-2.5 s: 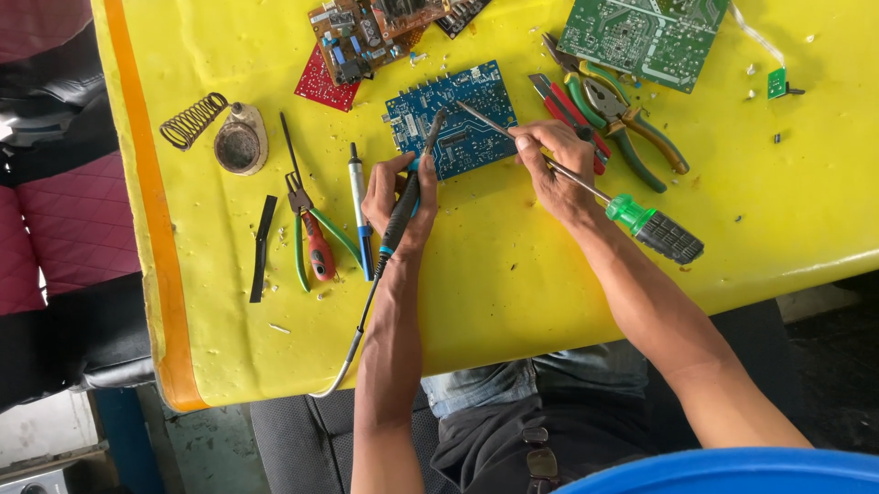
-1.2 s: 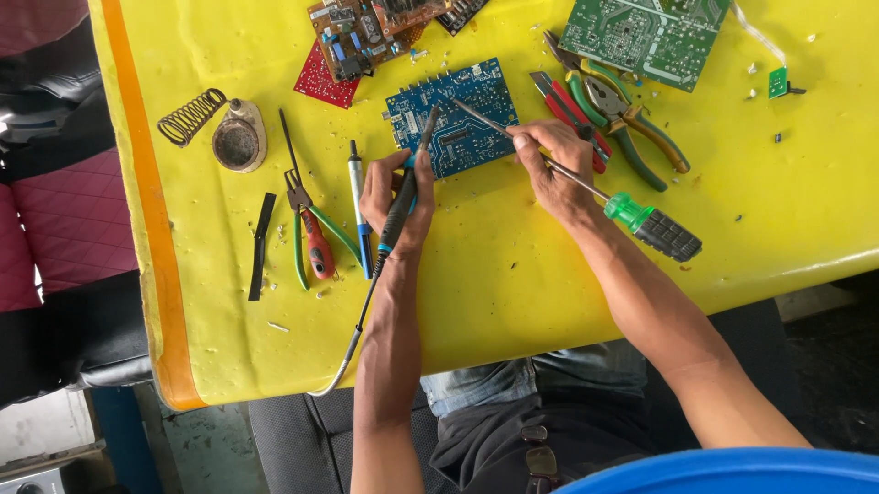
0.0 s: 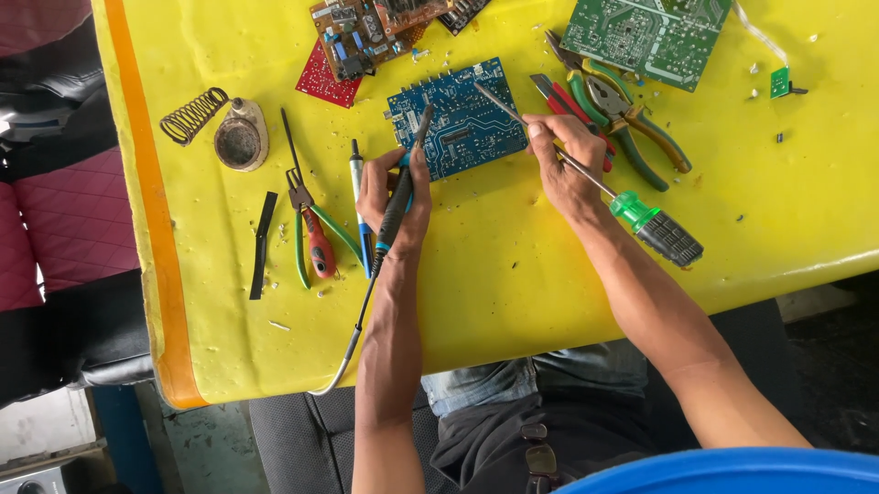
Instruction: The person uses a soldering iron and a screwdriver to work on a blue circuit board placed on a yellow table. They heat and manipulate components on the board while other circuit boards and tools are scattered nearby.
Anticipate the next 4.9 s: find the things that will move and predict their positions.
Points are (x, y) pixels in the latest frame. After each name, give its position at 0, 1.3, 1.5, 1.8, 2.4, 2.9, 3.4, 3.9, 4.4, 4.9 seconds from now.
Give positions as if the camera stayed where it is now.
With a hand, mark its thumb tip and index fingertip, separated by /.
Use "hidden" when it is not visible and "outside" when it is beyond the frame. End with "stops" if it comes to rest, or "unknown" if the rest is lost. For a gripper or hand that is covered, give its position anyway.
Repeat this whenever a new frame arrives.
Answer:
long screwdriver with green and black handle: (591, 176) (583, 182) (573, 186) (576, 186) stops
right hand: (533, 127)/(523, 120) (527, 132)/(514, 124) (517, 142)/(505, 133) (517, 143)/(505, 134) (524, 138)/(511, 131) stops

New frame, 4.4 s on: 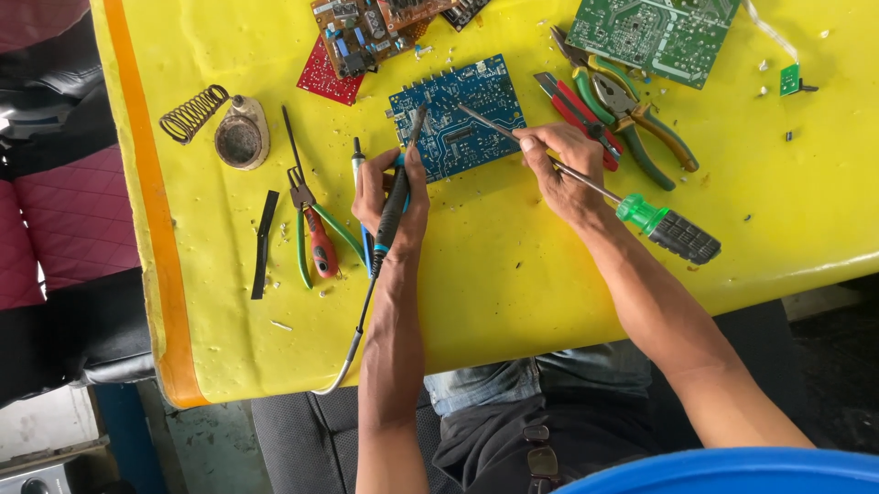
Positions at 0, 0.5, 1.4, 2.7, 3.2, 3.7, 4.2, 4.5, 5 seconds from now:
long screwdriver with green and black handle: (589, 182) (587, 185) (584, 183) (585, 186) (582, 184) (580, 153) (580, 156) (576, 162) (574, 164)
right hand: (529, 140)/(516, 132) (528, 138)/(516, 129) (525, 140)/(511, 134) (525, 142)/(511, 135) (524, 142)/(511, 133) (517, 118)/(501, 112) (518, 122)/(503, 116) (514, 126)/(500, 118) (509, 128)/(498, 121)

